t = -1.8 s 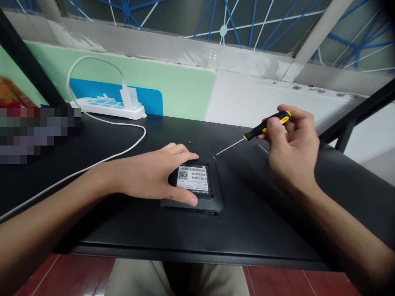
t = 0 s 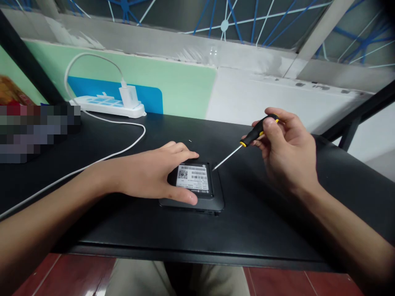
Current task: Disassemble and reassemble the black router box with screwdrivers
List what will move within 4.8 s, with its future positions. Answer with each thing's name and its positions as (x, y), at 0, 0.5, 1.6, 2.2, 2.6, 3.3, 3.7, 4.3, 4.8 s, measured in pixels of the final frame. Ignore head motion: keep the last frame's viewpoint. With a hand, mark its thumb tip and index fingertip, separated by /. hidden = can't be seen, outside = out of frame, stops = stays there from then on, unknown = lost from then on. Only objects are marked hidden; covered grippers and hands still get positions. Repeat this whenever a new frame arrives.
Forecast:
black and yellow screwdriver: (246, 141) (229, 135) (223, 135) (211, 156) (210, 157) (212, 158) (220, 151) (251, 136) (253, 137)
black router box: (193, 183) (193, 183) (193, 183) (193, 183) (193, 183) (193, 183) (193, 183) (194, 187) (199, 188)
small silver screw: (190, 141) (190, 141) (183, 142) (172, 182) (171, 187) (173, 185) hidden hidden hidden
left hand: (197, 201)/(200, 158) (197, 202)/(199, 157) (185, 133)/(184, 135) (189, 145)/(188, 143) (191, 153)/(191, 148) (190, 166)/(192, 152) (180, 183)/(193, 155) (173, 229)/(198, 156) (179, 222)/(202, 163)
right hand: (263, 118)/(265, 112) (237, 131)/(255, 126) (237, 128)/(249, 125) (227, 139)/(230, 135) (226, 140)/(229, 134) (227, 140)/(228, 135) (238, 130)/(240, 126) (271, 117)/(273, 99) (279, 120)/(286, 91)

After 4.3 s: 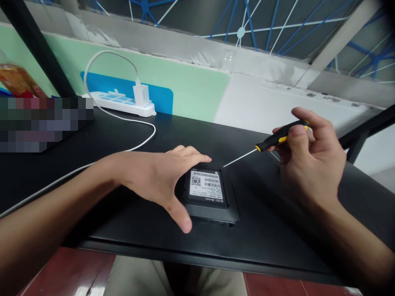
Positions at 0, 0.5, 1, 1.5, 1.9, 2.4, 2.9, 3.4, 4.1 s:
black and yellow screwdriver: (266, 144) (270, 145) (279, 145) (271, 142) (271, 143) (274, 144) (273, 143) (269, 143) (271, 156)
black router box: (206, 191) (211, 192) (215, 190) (215, 190) (215, 190) (215, 190) (215, 190) (216, 190) (215, 181)
left hand: (187, 232)/(210, 159) (191, 224)/(213, 167) (199, 223)/(212, 175) (199, 223)/(213, 172) (201, 224)/(215, 177) (201, 225)/(215, 176) (201, 225)/(214, 176) (202, 226)/(213, 172) (204, 212)/(209, 158)
right hand: (290, 126)/(292, 109) (300, 131)/(309, 102) (301, 126)/(303, 107) (287, 129)/(300, 104) (298, 133)/(304, 105) (301, 127)/(304, 103) (291, 127)/(298, 106) (289, 128)/(298, 104) (284, 128)/(285, 111)

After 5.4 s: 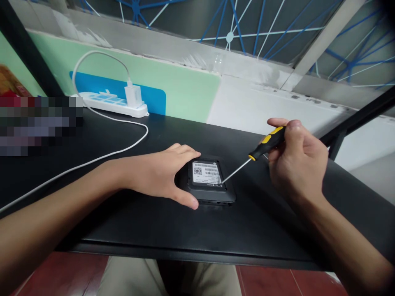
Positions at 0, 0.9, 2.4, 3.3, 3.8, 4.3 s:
right hand: (294, 118)/(266, 120) (283, 125)/(274, 112) (278, 128)/(272, 112) (262, 131)/(270, 112) (263, 130)/(275, 109) unknown

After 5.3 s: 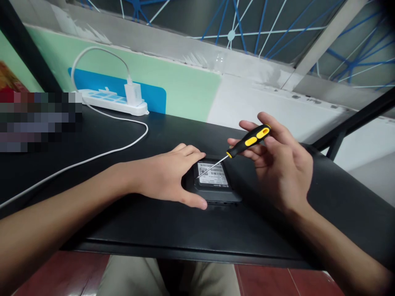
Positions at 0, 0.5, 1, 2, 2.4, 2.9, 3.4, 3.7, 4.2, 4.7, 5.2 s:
black and yellow screwdriver: (234, 152) (235, 153) (237, 156) (237, 156) (235, 155) (237, 156) (236, 157) (235, 154) (250, 167) (246, 173) (247, 174)
black and green screwdriver: hidden hidden hidden hidden hidden hidden hidden hidden hidden (299, 186) (282, 169)
right hand: (260, 134)/(258, 116) (257, 136)/(256, 118) (264, 134)/(255, 126) (260, 133)/(252, 123) (261, 134)/(252, 119) (267, 133)/(253, 123) (262, 136)/(255, 122) (244, 142)/(255, 118) (237, 145)/(241, 138) (236, 151)/(240, 147) (278, 183)/(288, 172)

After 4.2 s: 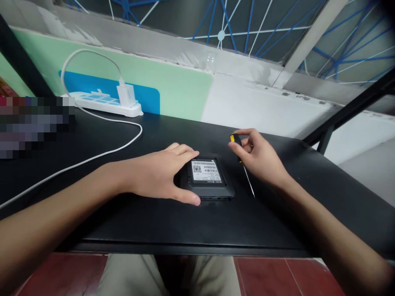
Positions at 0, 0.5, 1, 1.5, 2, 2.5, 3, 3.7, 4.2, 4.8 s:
black and green screwdriver: hidden (290, 179) (274, 164) (277, 159) (259, 139) (272, 159) (277, 159) (293, 165) (293, 168) (290, 154)
left hand: (201, 203)/(199, 153) (200, 202)/(199, 153) (201, 203)/(199, 153) (200, 203)/(198, 153) (198, 202)/(198, 152) (193, 202)/(198, 154) (198, 201)/(198, 154) (191, 202)/(199, 155) (193, 201)/(198, 154) (187, 201)/(198, 155)
right hand: (230, 143)/(234, 136) (230, 149)/(234, 145) (271, 177)/(280, 167) (286, 169)/(286, 162) (291, 125)/(272, 131) (301, 128)/(278, 140) (323, 118)/(284, 138) (348, 135)/(312, 155) (347, 137)/(305, 155) (344, 126)/(314, 149)

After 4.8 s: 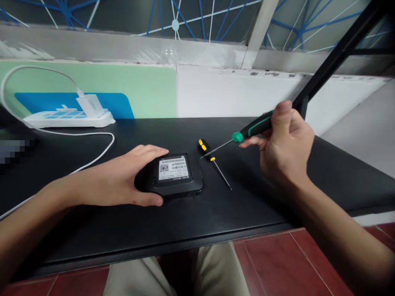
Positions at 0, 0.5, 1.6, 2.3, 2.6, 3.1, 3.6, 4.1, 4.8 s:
black and green screwdriver: (243, 135) (236, 138) (230, 135) (233, 136) (248, 125) (230, 135) (225, 142) hidden hidden
left hand: (160, 202)/(170, 153) (161, 202)/(169, 152) (162, 203)/(169, 153) (160, 204)/(169, 151) (158, 204)/(169, 151) (165, 203)/(169, 152) (165, 202)/(171, 152) (168, 205)/(170, 152) (176, 200)/(170, 144)
right hand: (283, 96)/(270, 125) (266, 103)/(262, 126) (243, 97)/(258, 121) (251, 101)/(254, 122) (280, 90)/(271, 114) (231, 142)/(237, 138) (226, 150)/(232, 149) (193, 136)/(203, 141) (176, 138)/(193, 153)

